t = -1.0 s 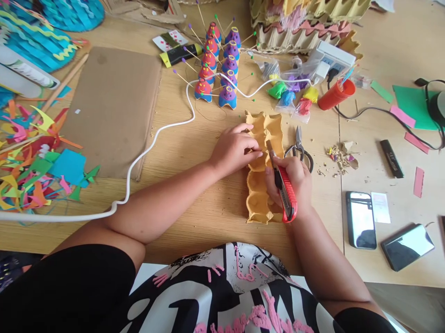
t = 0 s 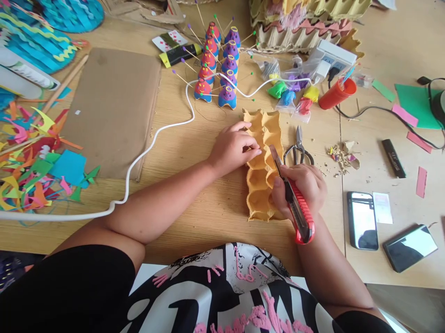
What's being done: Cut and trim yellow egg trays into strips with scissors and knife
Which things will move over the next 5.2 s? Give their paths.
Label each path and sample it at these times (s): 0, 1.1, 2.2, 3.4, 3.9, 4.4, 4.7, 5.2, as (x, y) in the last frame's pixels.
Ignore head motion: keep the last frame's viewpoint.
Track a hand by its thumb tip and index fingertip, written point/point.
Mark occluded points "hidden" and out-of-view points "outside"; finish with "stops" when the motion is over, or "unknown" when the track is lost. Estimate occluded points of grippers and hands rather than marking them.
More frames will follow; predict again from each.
red utility knife: (295, 199) (286, 193) (285, 192) (284, 187) (282, 181) (285, 188) (281, 182) (282, 184)
right hand: (273, 180)/(278, 176) (268, 177)/(272, 172) (267, 176)/(272, 173) (267, 173)/(272, 171) stops

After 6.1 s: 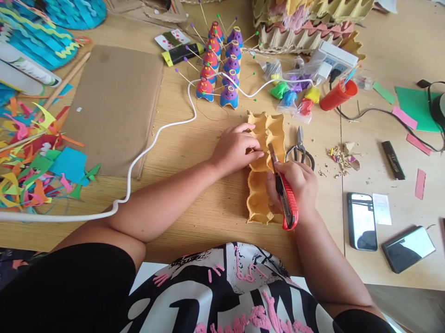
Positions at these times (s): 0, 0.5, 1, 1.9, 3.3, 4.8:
red utility knife: (285, 190) (282, 186) (283, 182) (285, 184) (294, 204) (298, 200)
right hand: (273, 173)/(273, 172) (271, 173)/(272, 171) (273, 171)/(273, 169) (271, 170)/(274, 168) (276, 183)/(279, 183) (278, 179)/(283, 178)

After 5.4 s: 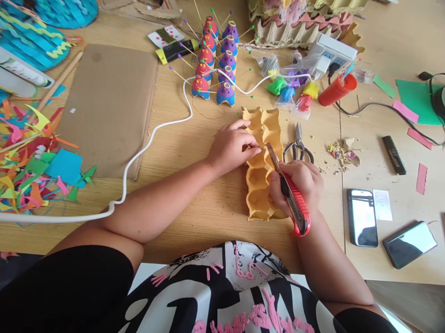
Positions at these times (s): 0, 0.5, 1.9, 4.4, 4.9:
red utility knife: (293, 194) (292, 194) (293, 195) (258, 188) (258, 188)

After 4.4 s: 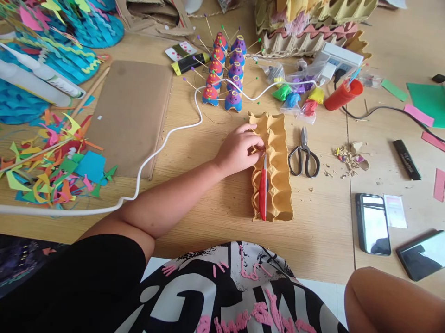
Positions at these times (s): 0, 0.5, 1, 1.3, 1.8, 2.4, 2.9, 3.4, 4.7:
red utility knife: (264, 190) (264, 190) (264, 190) (262, 191) (316, 177) (297, 190) (300, 190) (289, 192) (294, 186)

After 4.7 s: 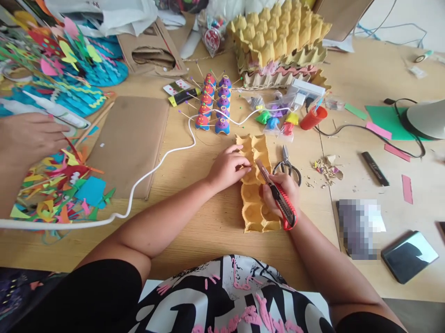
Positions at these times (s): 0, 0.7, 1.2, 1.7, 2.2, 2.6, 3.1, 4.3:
red utility knife: (278, 197) (292, 183) (292, 184) (296, 181) (306, 183) (295, 175) (288, 183) (269, 196)
right hand: (262, 187)/(267, 182) (279, 173)/(285, 167) (283, 170)/(284, 167) (286, 169)/(287, 165) (289, 167)/(290, 170) (277, 158)/(286, 157) (271, 167)/(275, 170) (251, 182)/(262, 182)

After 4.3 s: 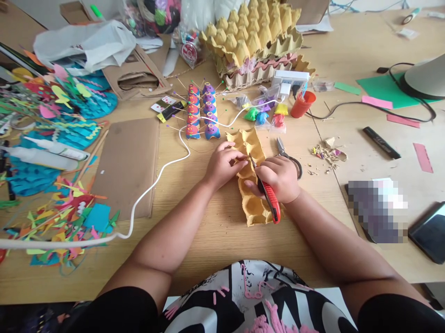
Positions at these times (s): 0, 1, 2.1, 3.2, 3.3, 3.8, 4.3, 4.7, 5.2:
red utility knife: (268, 191) (264, 189) (267, 187) (263, 182) (265, 185) (265, 188) (265, 188) (264, 188) (261, 181)
right hand: (246, 181)/(258, 179) (250, 172)/(256, 176) (254, 169)/(258, 175) (251, 167)/(255, 172) (251, 169)/(256, 174) (250, 171)/(257, 176) (251, 170)/(257, 175) stops

